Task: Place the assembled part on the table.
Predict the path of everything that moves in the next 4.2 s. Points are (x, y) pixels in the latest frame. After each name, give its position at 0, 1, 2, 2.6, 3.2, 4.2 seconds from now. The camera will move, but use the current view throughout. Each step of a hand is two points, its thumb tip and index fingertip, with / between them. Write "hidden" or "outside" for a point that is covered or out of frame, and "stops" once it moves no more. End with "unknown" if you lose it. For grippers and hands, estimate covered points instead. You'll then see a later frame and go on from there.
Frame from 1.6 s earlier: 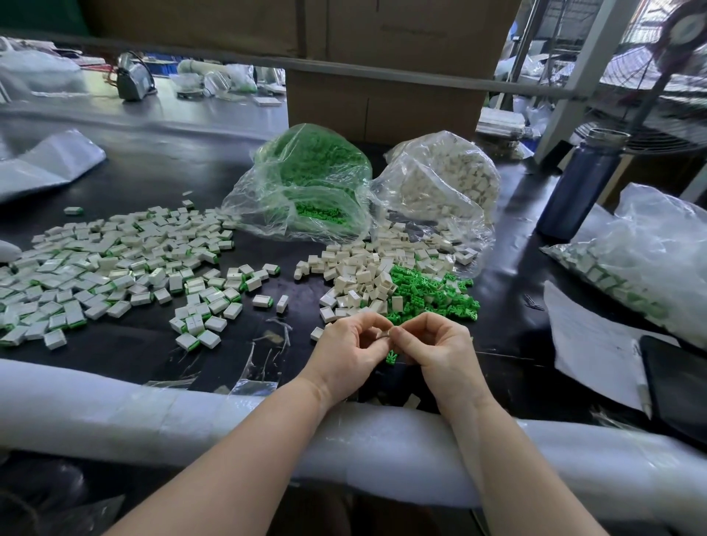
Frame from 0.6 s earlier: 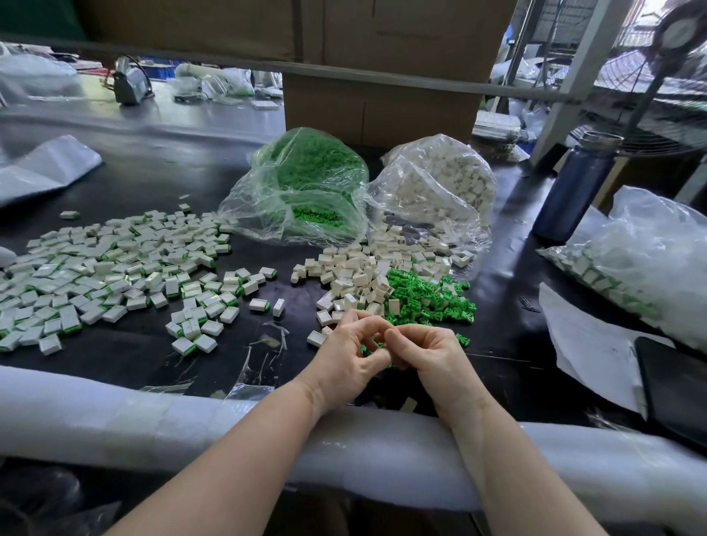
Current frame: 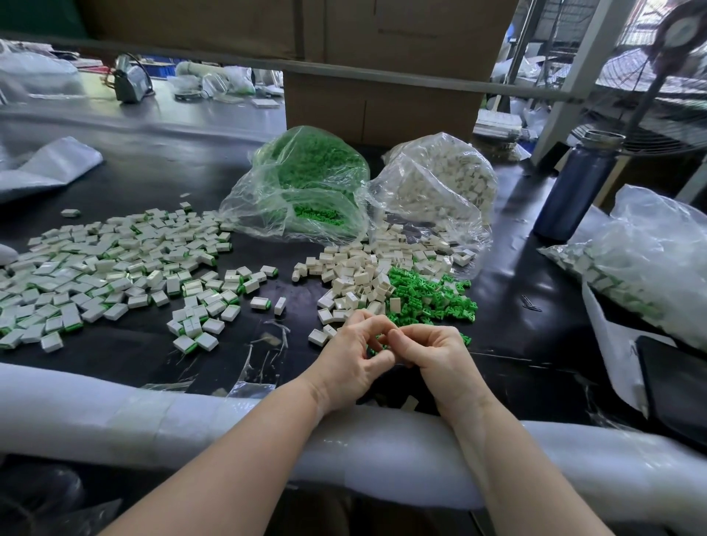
white block with green insert: (382, 341) (383, 342) (388, 332) (373, 316) (292, 308) hidden
left hand: (392, 349)/(403, 344) (393, 351)/(403, 345) (397, 333)/(398, 330) (376, 321)/(381, 310) (299, 316)/(285, 296) (323, 321)/(320, 323)
right hand: (384, 333)/(374, 342) (384, 335)/(378, 347) (392, 324)/(389, 328) (394, 328)/(395, 332) (389, 334)/(392, 340) (362, 352)/(361, 350)

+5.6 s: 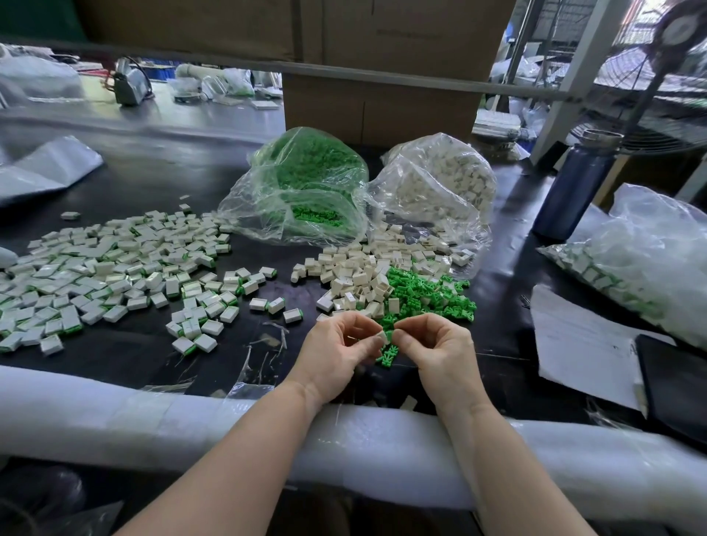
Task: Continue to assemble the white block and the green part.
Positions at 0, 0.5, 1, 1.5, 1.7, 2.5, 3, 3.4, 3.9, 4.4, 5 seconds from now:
small white block: (381, 338) (381, 343) (383, 351) (384, 348) (381, 346) (384, 345) (384, 347) (386, 352) (380, 343) stops
small green plastic insert: (392, 335) (388, 337) (388, 344) (389, 342) (392, 344) (389, 344) (388, 344) (388, 349) (384, 340) hidden hidden
left hand: (384, 339)/(384, 334) (382, 341)/(388, 339) (385, 351)/(390, 349) (387, 348)/(394, 346) (391, 350)/(394, 336) (389, 343)/(392, 351) (386, 347)/(391, 354) (389, 353)/(392, 362) (382, 344)/(394, 346) (395, 345)/(401, 341) (390, 351)/(403, 345)
right hand: (387, 332)/(391, 330) (386, 340)/(388, 333) (386, 353)/(391, 347) (385, 347)/(390, 342) (389, 341)/(390, 340) (390, 337)/(389, 347) (387, 339)/(389, 350) (386, 348)/(387, 356) (382, 338)/(388, 347) (380, 332)/(367, 348) (381, 336)/(371, 349)

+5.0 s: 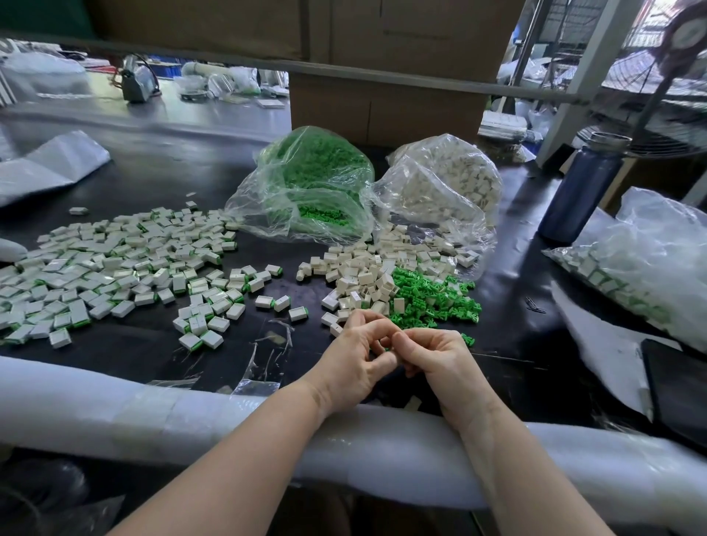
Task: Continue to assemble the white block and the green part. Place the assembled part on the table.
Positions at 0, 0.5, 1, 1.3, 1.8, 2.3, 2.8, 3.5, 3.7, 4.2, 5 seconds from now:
small white block: (387, 344) (388, 346) (388, 346) (388, 345) (388, 346) (387, 343) (393, 338) (315, 305) (284, 309) (282, 310) (279, 312)
small green plastic insert: hidden hidden hidden hidden hidden hidden (394, 337) (318, 302) (290, 309) stops
left hand: (396, 350)/(408, 344) (397, 353)/(407, 347) (398, 353)/(408, 347) (397, 352)/(409, 346) (397, 353)/(409, 346) (397, 347)/(407, 343) (400, 337)/(402, 335) (316, 300)/(316, 288) (297, 308)/(282, 295) (307, 325)/(322, 300) (379, 326)/(374, 322)
right hand: (387, 335)/(377, 348) (387, 336)/(379, 350) (388, 337)/(379, 349) (388, 339)/(378, 350) (389, 339)/(381, 352) (387, 331)/(379, 350) (392, 336)/(394, 338) (401, 329)/(405, 337) (405, 330)/(408, 339) (390, 352)/(393, 345) (414, 323)/(408, 331)

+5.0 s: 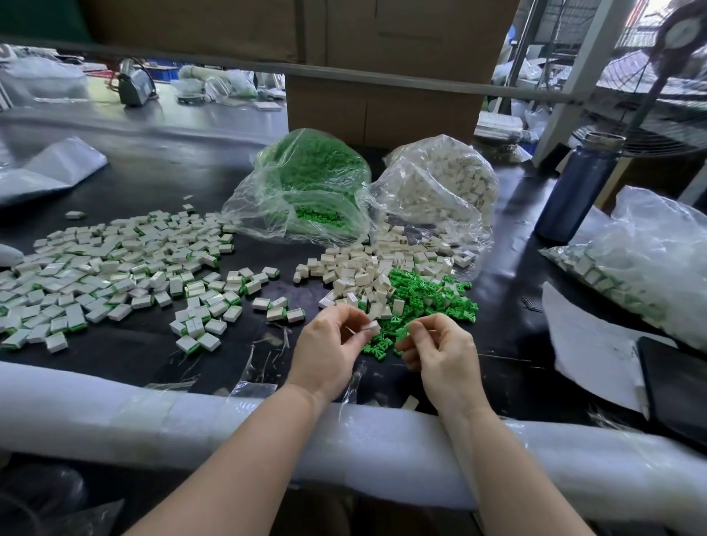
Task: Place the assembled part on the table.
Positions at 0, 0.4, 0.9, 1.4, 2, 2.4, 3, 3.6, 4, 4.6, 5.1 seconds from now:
small white block: (371, 328) (381, 335) (373, 329) (373, 330) (382, 337) (382, 341) (383, 350) (383, 338) (385, 341) (377, 343) (376, 341)
small green plastic insert: hidden hidden (379, 351) (383, 340) (396, 330) (390, 338) (389, 341) (390, 338) (387, 342) (379, 342) (372, 339)
left hand: (376, 327)/(371, 323) (386, 334)/(381, 333) (376, 326)/(371, 327) (379, 327)/(373, 327) (387, 336)/(382, 335) (384, 339)/(383, 337) (382, 343)/(390, 340) (382, 332)/(385, 339) (384, 336)/(388, 342) (380, 345)/(389, 343) (388, 347)/(397, 342)
right hand: (410, 323)/(405, 331) (406, 332)/(407, 318) (374, 348)/(379, 341) (384, 334)/(370, 321) (395, 333)/(397, 326) (390, 338)/(391, 340) (385, 346)/(390, 341) (392, 337)/(390, 342) (387, 340)/(387, 347) (379, 341)/(382, 347) (377, 333)/(365, 346)

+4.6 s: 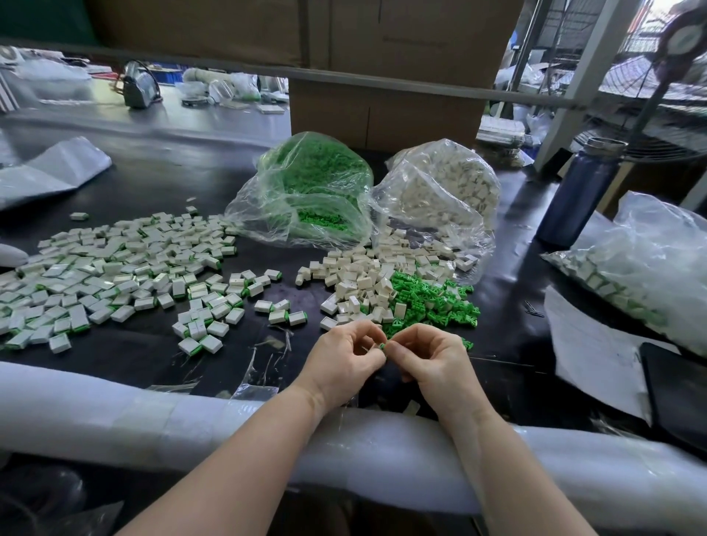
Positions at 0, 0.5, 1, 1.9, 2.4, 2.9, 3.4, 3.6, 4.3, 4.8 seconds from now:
small white block: (379, 347) (378, 344) hidden hidden (386, 342) (359, 325) (293, 317) hidden hidden hidden
small green plastic insert: (381, 346) (374, 343) hidden hidden (387, 341) (361, 322) (298, 318) hidden hidden hidden
small white block: hidden hidden hidden hidden hidden hidden (329, 324) (329, 324) (328, 322) (346, 315)
left hand: (382, 349)/(391, 347) (390, 351)/(399, 346) (390, 358)/(403, 349) (394, 359)/(406, 351) (393, 342)/(391, 340) (362, 324)/(364, 319) (303, 319)/(285, 302) (309, 322)/(289, 306) (330, 314)/(318, 305) (349, 317)/(348, 307)
right hand: (381, 345)/(384, 351) (379, 337)/(367, 350) (382, 344)/(374, 357) (384, 345)/(382, 365) (388, 342)/(391, 342) (400, 329)/(403, 341) (407, 331)/(412, 345) (410, 331)/(414, 344) (397, 341)/(411, 343) (398, 342)/(397, 338)

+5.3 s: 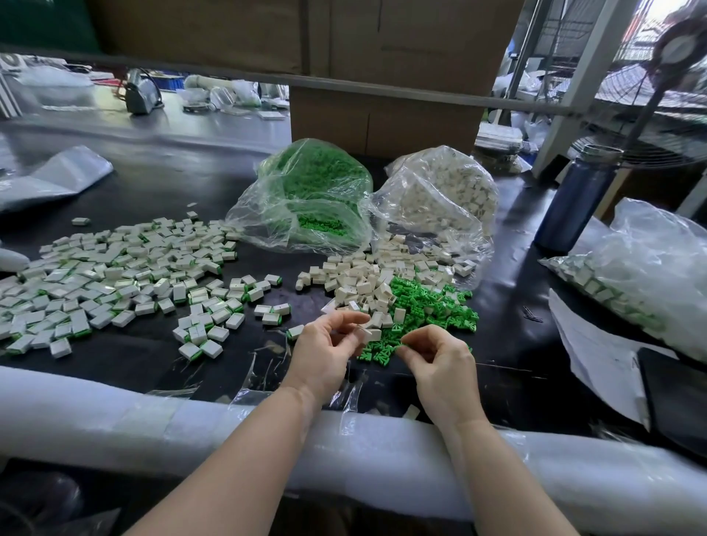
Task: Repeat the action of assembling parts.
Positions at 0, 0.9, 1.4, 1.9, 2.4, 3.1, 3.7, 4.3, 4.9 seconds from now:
small white block: (363, 326) (382, 349) (383, 350) (383, 359) (384, 364) (385, 349) stops
small green plastic insert: (399, 346) (392, 347) (390, 347) (392, 353) (392, 360) (389, 343) (392, 351) stops
left hand: (363, 330)/(370, 319) (381, 347)/(385, 343) (382, 348)/(387, 344) (382, 354)/(391, 355) (385, 359)/(393, 360) (389, 358)/(395, 339) (387, 346)/(388, 353) (390, 348)/(397, 348) (387, 351)/(397, 348)
right hand: (396, 344)/(398, 343) (391, 345)/(396, 347) (387, 349)/(392, 351) (389, 359)/(396, 349) (388, 365)/(396, 357) (393, 349)/(394, 350) (392, 345)/(390, 355) (391, 345)/(391, 353) (391, 339)/(389, 341)

